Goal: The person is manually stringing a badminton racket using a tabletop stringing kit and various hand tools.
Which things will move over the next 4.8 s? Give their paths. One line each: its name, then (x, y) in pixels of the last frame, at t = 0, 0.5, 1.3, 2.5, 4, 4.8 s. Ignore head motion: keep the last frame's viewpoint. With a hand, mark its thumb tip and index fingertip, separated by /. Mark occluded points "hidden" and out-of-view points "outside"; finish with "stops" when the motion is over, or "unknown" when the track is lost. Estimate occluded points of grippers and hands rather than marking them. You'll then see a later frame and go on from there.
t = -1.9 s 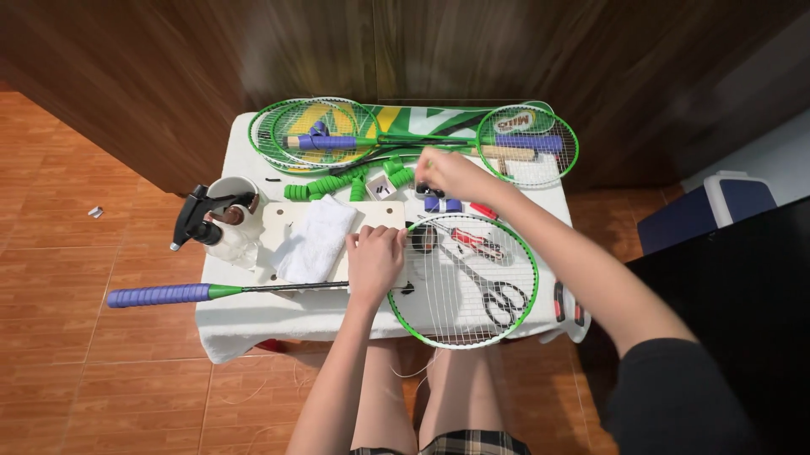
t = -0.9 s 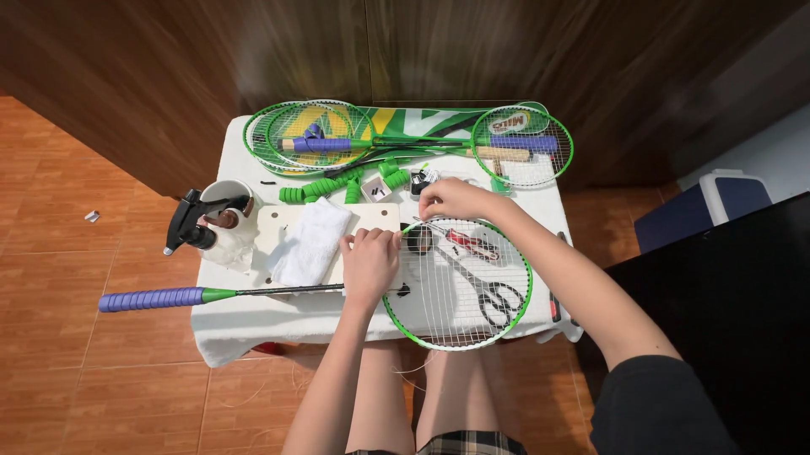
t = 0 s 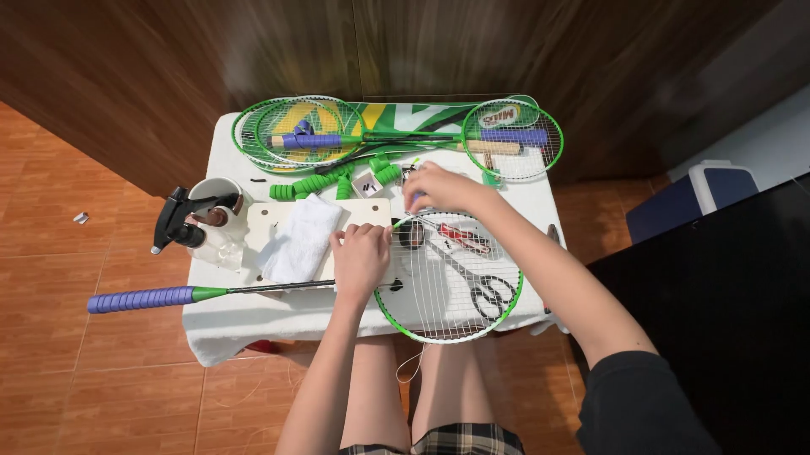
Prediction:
white racket string: (408, 212) (440, 174) (413, 201) (422, 219) (416, 241) (411, 233)
left hand: (389, 229)/(383, 238) (389, 230)/(383, 239) (393, 228)/(386, 236) (399, 186)/(397, 191) (399, 217)/(396, 219) (401, 219)/(398, 219)
right hand: (410, 211)/(406, 201) (465, 139)/(471, 137) (416, 196)/(418, 194) (479, 214)/(472, 225) (447, 290)/(426, 291) (444, 264)/(425, 265)

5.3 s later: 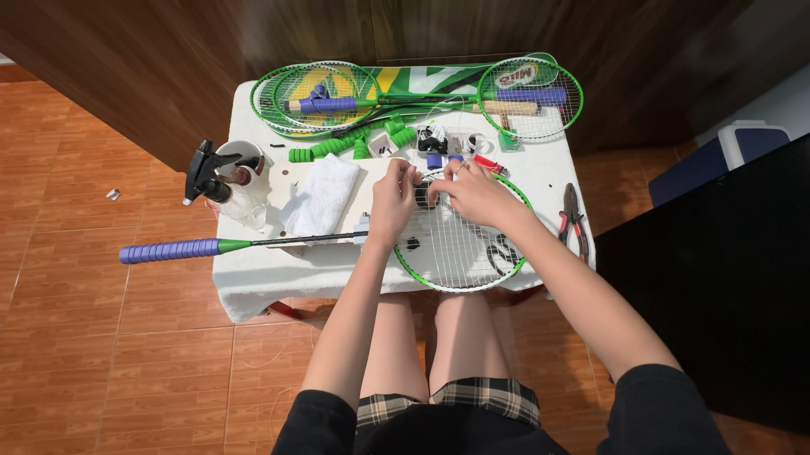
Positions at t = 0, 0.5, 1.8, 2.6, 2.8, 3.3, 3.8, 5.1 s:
white racket string: (423, 185) (418, 170) (417, 162) (414, 157) (414, 155) (414, 162) (416, 160) (418, 114)
left hand: (413, 168)/(409, 169) (409, 166)/(406, 165) (379, 313)/(387, 315) (400, 321)/(405, 328) (401, 322)/(407, 329) (413, 310)/(420, 313) (413, 247)/(434, 242) (405, 199)/(423, 178)
right hand: (455, 202)/(434, 201) (454, 183)/(432, 175) (428, 160)/(421, 169) (430, 155)/(416, 158) (430, 154)/(417, 159) (415, 165)/(415, 161) (428, 158)/(422, 165) (430, 159)/(421, 164)

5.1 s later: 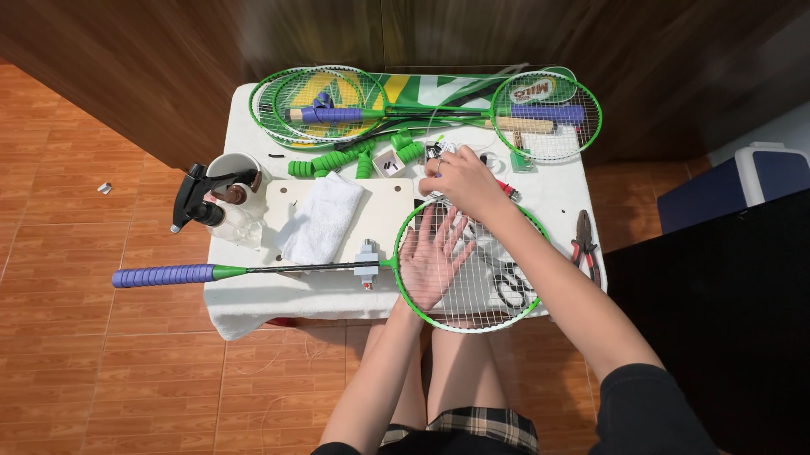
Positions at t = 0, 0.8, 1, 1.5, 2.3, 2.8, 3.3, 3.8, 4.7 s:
white racket string: (429, 136) (429, 137) (429, 138) (428, 138) (429, 139) (430, 138) (427, 159) (430, 179) (426, 185)
right hand: (440, 186)/(430, 191) (438, 191)/(432, 196) (439, 189)/(430, 195) (441, 187)/(430, 195) (446, 190)/(432, 197) (442, 191)/(431, 198) (439, 195)/(430, 201) (431, 192)/(434, 191) (438, 202)/(427, 201)

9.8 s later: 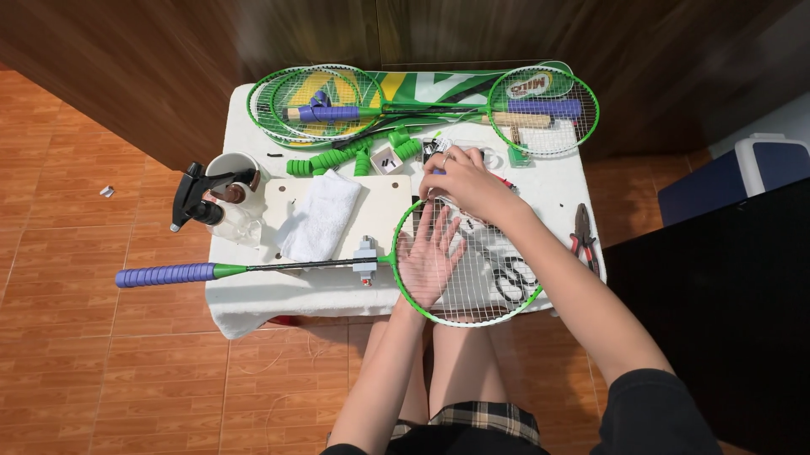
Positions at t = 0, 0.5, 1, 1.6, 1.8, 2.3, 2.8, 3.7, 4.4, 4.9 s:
white racket string: (424, 196) (423, 198) (424, 202) (419, 210) (419, 209) (416, 211) (415, 222) stops
left hand: (401, 229)/(430, 205) (401, 228)/(429, 204) (401, 230)/(428, 206) (400, 233)/(428, 212) (401, 232)/(429, 213) (391, 245)/(416, 216) (379, 245)/(421, 223) stops
right hand: (436, 199)/(428, 200) (436, 206)/(430, 203) (431, 205)/(426, 201) (425, 219)/(423, 215) (424, 221)/(417, 209) (422, 222)/(415, 210) (420, 229)/(419, 223) (420, 230)/(417, 218) (423, 226)/(413, 211) (423, 230)/(417, 216)

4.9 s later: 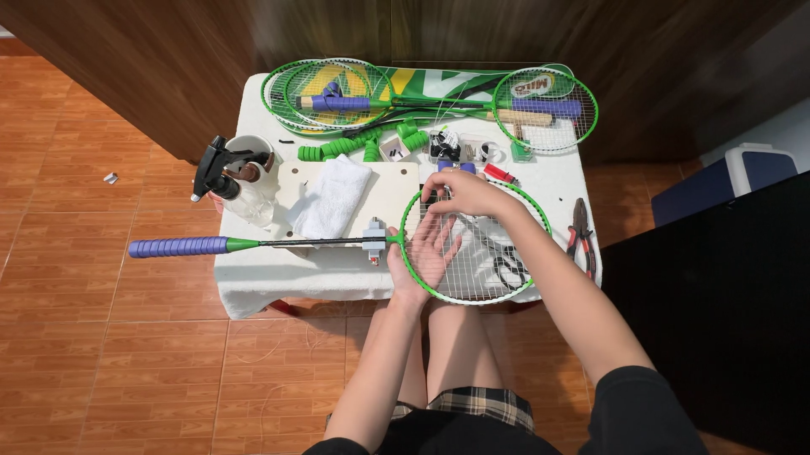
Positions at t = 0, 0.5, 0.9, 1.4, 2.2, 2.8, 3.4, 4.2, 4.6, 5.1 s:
white racket string: (425, 205) (427, 207) (418, 217) (421, 217) (421, 217) (417, 222) (416, 224) (422, 227) (425, 233) (419, 238)
left hand: (389, 226)/(435, 211) (395, 236)/(427, 214) (392, 240)/(423, 222) (389, 240)/(425, 220) (384, 246)/(423, 221) (384, 247)/(425, 228) (384, 250)/(426, 232) (389, 251)/(428, 238) (390, 250)/(427, 237) (392, 251)/(428, 244)
right hand: (432, 214)/(426, 201) (432, 215)/(428, 203) (425, 225)/(421, 221) (428, 221)/(426, 214) (434, 225)/(420, 210) (424, 227)/(418, 221) (424, 235)/(415, 219) (438, 233)/(429, 237) (435, 237)/(429, 232) (430, 247)/(420, 236)

